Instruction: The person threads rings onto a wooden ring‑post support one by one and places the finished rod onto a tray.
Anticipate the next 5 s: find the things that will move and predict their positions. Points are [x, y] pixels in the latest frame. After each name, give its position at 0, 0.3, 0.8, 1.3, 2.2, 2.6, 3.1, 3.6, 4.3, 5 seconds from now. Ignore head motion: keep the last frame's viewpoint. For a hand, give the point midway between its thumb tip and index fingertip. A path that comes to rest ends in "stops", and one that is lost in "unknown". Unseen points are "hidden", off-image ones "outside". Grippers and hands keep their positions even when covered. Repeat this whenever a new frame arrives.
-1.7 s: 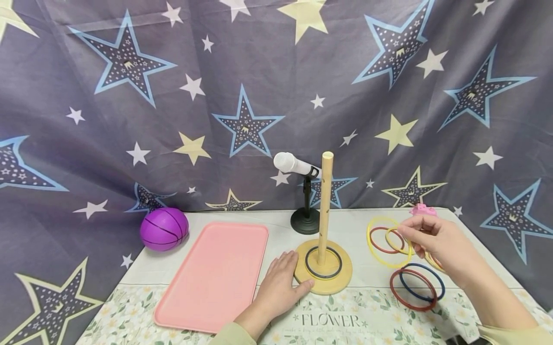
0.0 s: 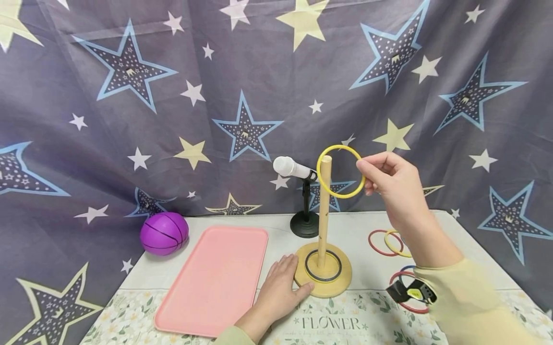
yellow plastic ring: [340, 172] [334, 170] [331, 180] [330, 194] [327, 220] [326, 230] [325, 242] [325, 255] [324, 261] [323, 263]
right hand: [352, 165] [346, 165] [340, 175] [339, 189] [335, 212] [333, 222] [330, 232] [328, 243] [328, 250] [328, 252]

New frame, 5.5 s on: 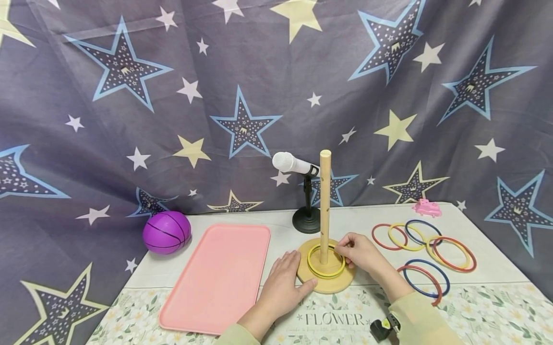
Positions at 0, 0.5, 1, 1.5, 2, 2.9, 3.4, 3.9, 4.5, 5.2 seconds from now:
right hand: [330, 249] [330, 248] [330, 248] [335, 245] [351, 243] [395, 252] [408, 257] [411, 264] [412, 268] [413, 272]

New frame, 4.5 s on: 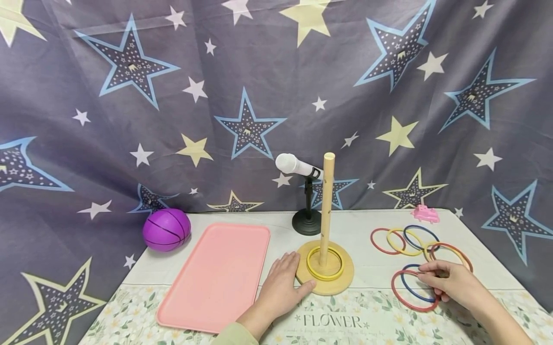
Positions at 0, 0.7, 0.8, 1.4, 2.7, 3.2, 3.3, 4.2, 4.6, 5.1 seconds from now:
red plastic ring: [416, 290] [414, 291] [414, 291] [413, 292] [405, 257] [396, 238] [395, 234] [369, 195] [355, 183] [339, 174]
right hand: [410, 271] [411, 276] [411, 276] [410, 276] [406, 244] [399, 223] [398, 219] [377, 184] [363, 172] [351, 165]

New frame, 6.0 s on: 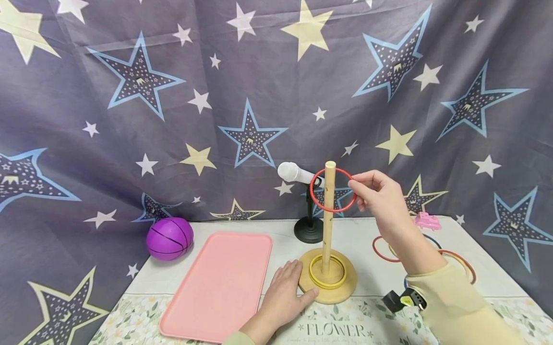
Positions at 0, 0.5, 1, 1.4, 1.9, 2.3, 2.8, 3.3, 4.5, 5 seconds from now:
red plastic ring: [334, 190] [331, 203] [330, 216] [330, 227] [330, 241] [329, 249] [330, 258] [329, 265] stops
right hand: [342, 182] [340, 195] [339, 208] [338, 219] [338, 233] [336, 240] [335, 250] [334, 256] stops

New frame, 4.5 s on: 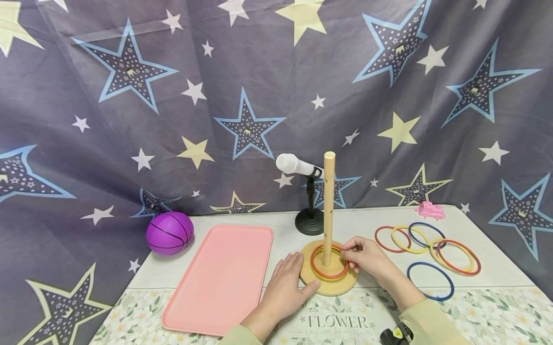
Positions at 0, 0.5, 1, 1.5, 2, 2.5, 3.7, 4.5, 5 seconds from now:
right hand: [335, 252] [334, 251] [347, 246] [365, 244] [386, 246] [407, 252] [424, 260] [422, 267] [423, 272]

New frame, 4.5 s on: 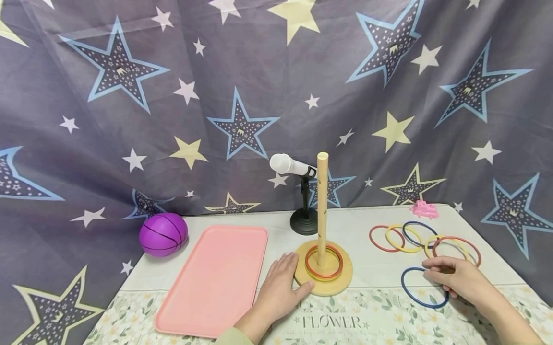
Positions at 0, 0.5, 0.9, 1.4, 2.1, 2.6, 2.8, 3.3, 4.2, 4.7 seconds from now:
blue plastic ring: [425, 287] [424, 290] [423, 290] [418, 289] [419, 286] [418, 286] [418, 284] [408, 264] [378, 222] [358, 202]
right hand: [415, 266] [415, 271] [415, 274] [414, 274] [413, 271] [414, 271] [414, 269] [408, 250] [384, 210] [367, 194]

